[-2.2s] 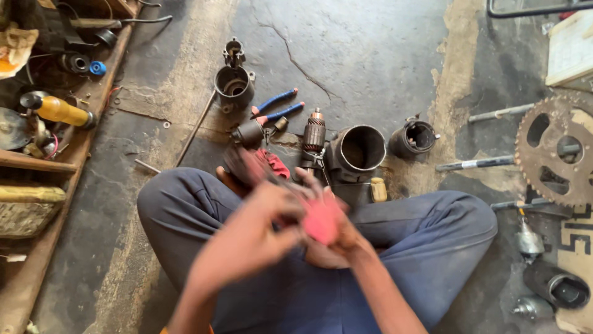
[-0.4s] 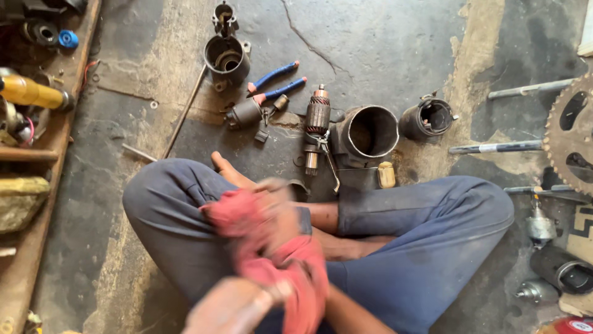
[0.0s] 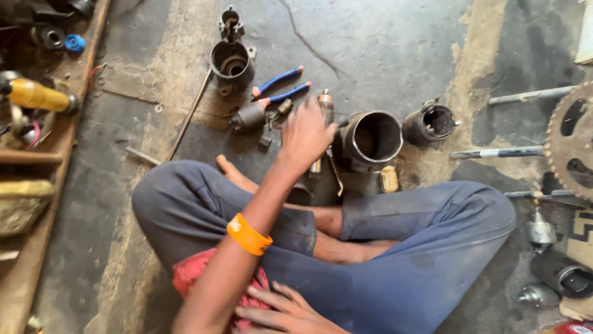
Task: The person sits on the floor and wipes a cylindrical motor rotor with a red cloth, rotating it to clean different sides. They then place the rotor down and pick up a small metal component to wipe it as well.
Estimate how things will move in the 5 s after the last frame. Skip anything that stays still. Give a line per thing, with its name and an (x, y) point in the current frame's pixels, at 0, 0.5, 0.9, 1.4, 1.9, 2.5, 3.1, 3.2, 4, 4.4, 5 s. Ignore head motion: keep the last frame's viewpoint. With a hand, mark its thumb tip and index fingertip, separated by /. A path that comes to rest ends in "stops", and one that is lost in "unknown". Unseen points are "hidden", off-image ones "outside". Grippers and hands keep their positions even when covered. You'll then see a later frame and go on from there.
red cloth rag: (218, 288) (234, 308) stops
cylindrical motor rotor with pinion shaft: (322, 133) (311, 136) (302, 134) (286, 154) (286, 162) (298, 156) (307, 161) (306, 164) (305, 161) (300, 158) (306, 167)
small piece of sandpaper: (299, 195) (294, 198) (318, 203) (345, 188) (314, 198) (317, 201) (324, 209) (321, 212) (318, 208) (319, 209) (321, 215)
left hand: (339, 121)/(316, 96) (320, 110)/(303, 120) (326, 120)/(301, 109) (311, 115)/(297, 120) (313, 127)/(308, 131) (316, 131)/(316, 134) (325, 134)/(332, 120) (323, 135)/(329, 126) (327, 138)/(325, 135) (321, 134)/(319, 133) (325, 137)/(326, 137)
right hand: outside/(242, 328) (300, 207)/(307, 191) (327, 204)/(323, 198) (356, 185)/(355, 173) (328, 187)/(323, 183) (318, 192)/(316, 206) (342, 187)/(330, 207) (332, 190)/(323, 210) (325, 194)/(321, 212) (323, 196)/(322, 210) (337, 186)/(323, 211)

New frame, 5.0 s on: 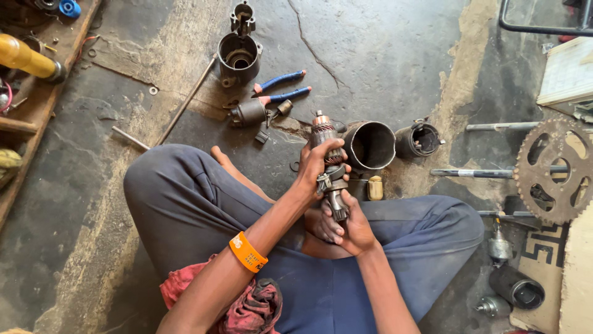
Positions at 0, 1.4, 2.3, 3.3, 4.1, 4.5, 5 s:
small piece of sandpaper: (334, 213) (332, 215) (334, 214) (328, 211) (329, 211) (371, 245) (327, 219)
right hand: (344, 189)/(328, 211) (341, 197)/(326, 214) (343, 197)/(333, 215) (323, 202)/(321, 211) (329, 200)/(319, 211) (370, 231)/(356, 240) (343, 201)/(319, 211)

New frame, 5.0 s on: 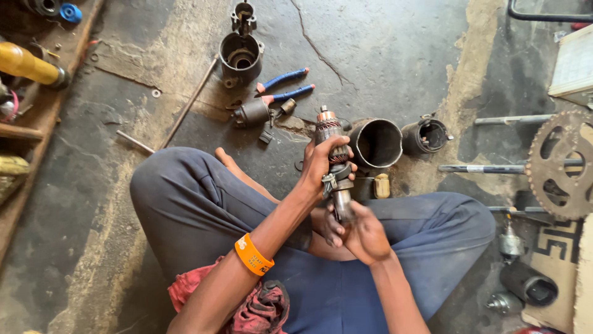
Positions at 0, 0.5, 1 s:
left hand: (344, 137)/(342, 137) (342, 136)/(338, 135) (335, 134)/(323, 133)
right hand: (355, 199)/(331, 209) (346, 187)/(331, 208) (332, 197)/(330, 215)

